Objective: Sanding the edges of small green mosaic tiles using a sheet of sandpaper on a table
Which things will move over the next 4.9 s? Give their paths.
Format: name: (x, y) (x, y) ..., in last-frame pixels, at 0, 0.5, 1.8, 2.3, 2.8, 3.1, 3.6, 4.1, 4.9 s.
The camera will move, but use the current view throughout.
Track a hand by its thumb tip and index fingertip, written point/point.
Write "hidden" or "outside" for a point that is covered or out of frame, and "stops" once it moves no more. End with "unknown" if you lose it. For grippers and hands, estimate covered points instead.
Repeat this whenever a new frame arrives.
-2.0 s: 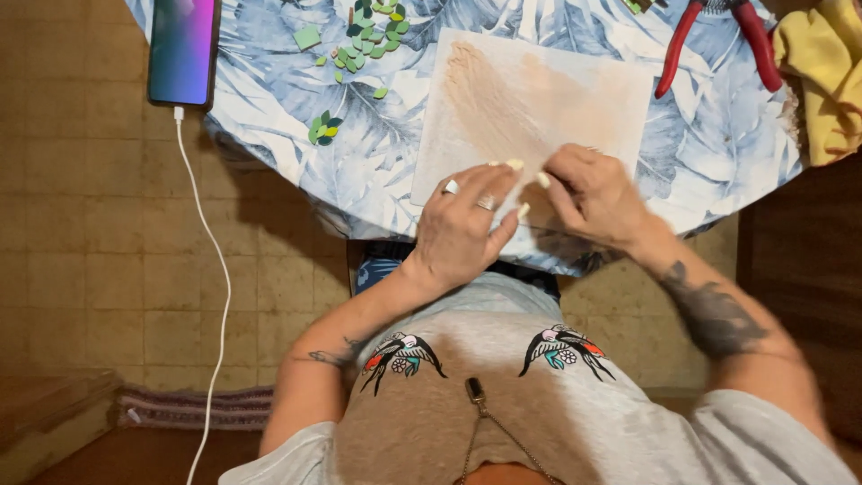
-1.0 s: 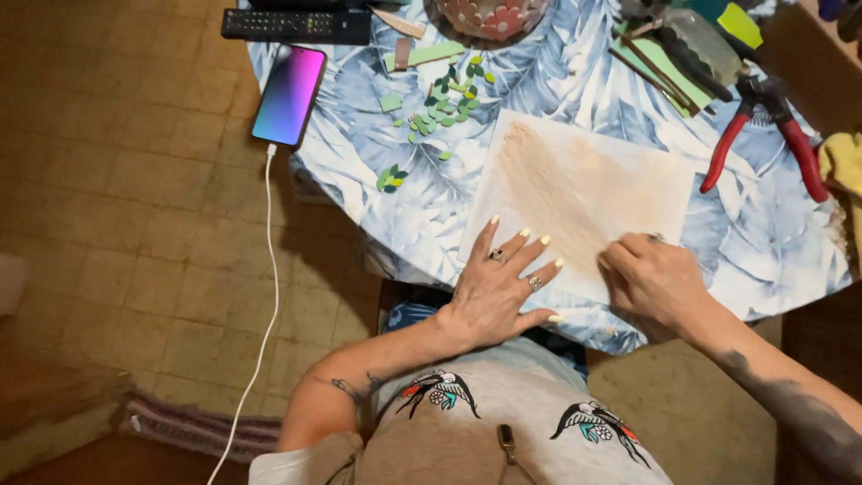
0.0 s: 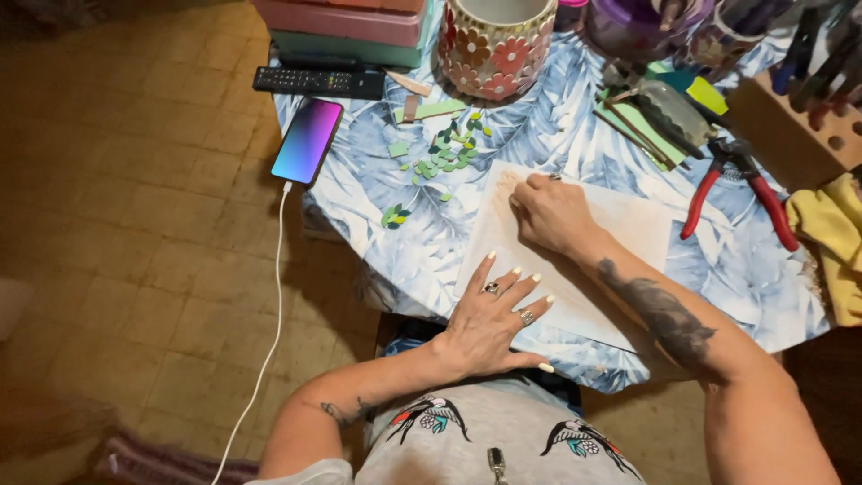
left hand: (550, 366)/(548, 303) (550, 371)/(550, 303) (552, 375)/(547, 300) (550, 368)/(548, 301) (557, 280)/(563, 240) (564, 260)/(578, 233) (566, 274)/(566, 250) (549, 346)/(546, 294) (544, 358)/(543, 298)
right hand: (521, 211)/(529, 211) (560, 283)/(565, 279) (590, 304)/(598, 309) (535, 250)/(545, 249) (587, 247)/(591, 261) (576, 240)/(575, 264) (573, 253)/(573, 269) (560, 271)/(568, 274) (538, 260)/(541, 257)

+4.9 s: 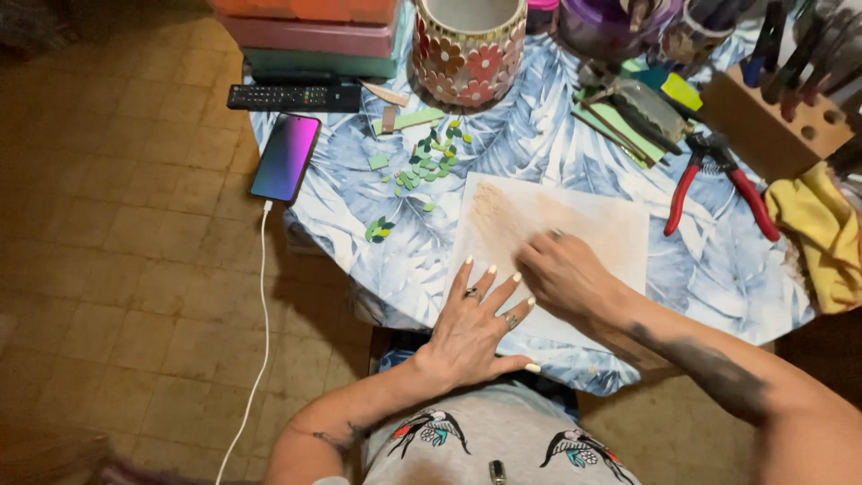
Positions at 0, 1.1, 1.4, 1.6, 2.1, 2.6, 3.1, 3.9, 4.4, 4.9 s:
left hand: (533, 364)/(529, 304) (526, 366)/(525, 304) (526, 372)/(528, 302) (526, 371)/(526, 302) (529, 327)/(522, 283) (540, 277)/(552, 257) (539, 277)/(545, 264) (537, 343)/(536, 294) (538, 349)/(534, 295) (539, 354)/(534, 296)
right hand: (522, 266)/(525, 262) (543, 290)/(549, 289) (522, 272)/(523, 272) (475, 220)/(483, 212) (598, 274)/(603, 269) (561, 257)/(560, 276) (550, 267)/(545, 286) (508, 219)/(515, 224) (524, 255)/(533, 251) (592, 312)/(601, 309)

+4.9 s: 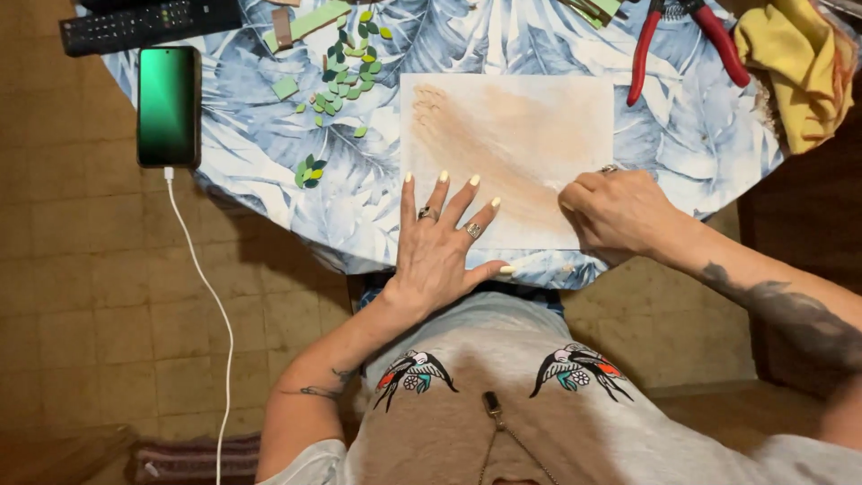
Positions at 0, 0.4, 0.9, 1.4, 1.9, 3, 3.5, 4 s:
left hand: (510, 266)/(495, 206) (507, 265)/(497, 206) (519, 230)/(517, 180) (506, 209)/(518, 170) (513, 209)/(520, 173) (509, 255)/(494, 207) (510, 262)/(494, 208) (510, 267)/(492, 208)
right hand: (560, 208)/(569, 203) (445, 104)/(461, 115) (573, 182)/(579, 188) (518, 183)/(521, 213) (515, 189)/(514, 213) (504, 177)/(514, 173) (457, 123)/(468, 120) (541, 208)/(550, 205)

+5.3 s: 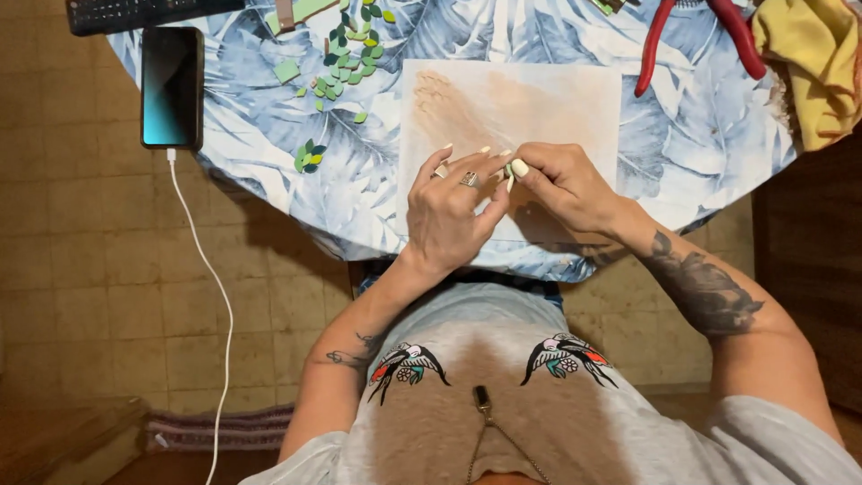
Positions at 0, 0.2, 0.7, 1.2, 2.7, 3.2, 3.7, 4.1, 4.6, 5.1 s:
small green mosaic tile: (509, 170) (516, 174) hidden hidden (508, 176) hidden hidden hidden (494, 182) (493, 181)
left hand: (504, 185)/(510, 159) (508, 193)/(505, 166) (497, 235)/(495, 188) (505, 241)/(494, 191) (501, 190)/(510, 159) (499, 223)/(499, 193) (497, 228)/(494, 194) (514, 206)/(510, 175) (481, 169)/(502, 170) (480, 191)/(495, 162)
right hand: (512, 166)/(523, 188) (525, 172)/(531, 187) (470, 119)/(484, 125) (559, 210)/(559, 200) (514, 171)/(512, 193) (532, 180)/(541, 181) (502, 176)/(518, 175) (547, 191)/(547, 194) (499, 180)/(491, 197) (509, 179)/(493, 194)

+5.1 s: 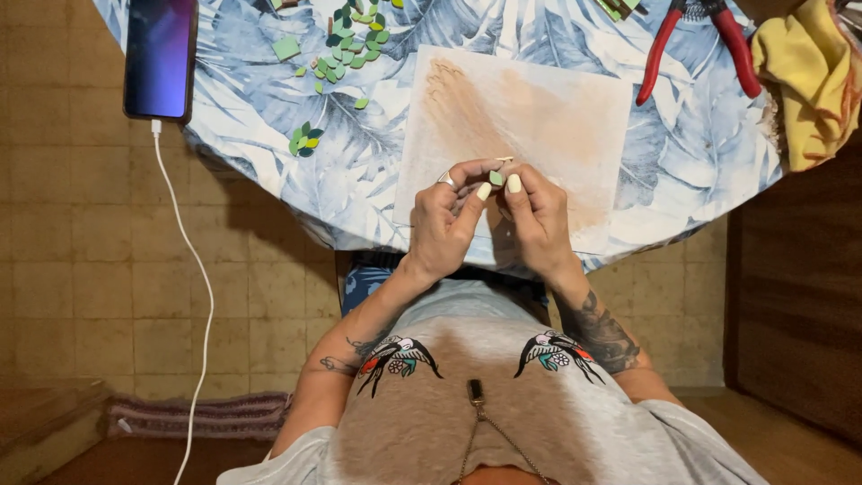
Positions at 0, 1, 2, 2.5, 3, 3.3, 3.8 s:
small green mosaic tile: (496, 178) (484, 183) (483, 195) (482, 180) (482, 164) (481, 154) (433, 109)
left hand: (482, 187)/(499, 159) (474, 191)/(486, 169) (472, 206)/(480, 184) (467, 259)/(469, 218) (469, 261)/(467, 215) (458, 186)/(465, 141) (416, 124)/(425, 92)
right hand: (512, 177)/(494, 192) (487, 178)/(487, 198) (488, 190)/(494, 211) (477, 195)/(486, 195) (546, 232)/(545, 222) (489, 157)/(494, 167) (450, 106)/(448, 123)

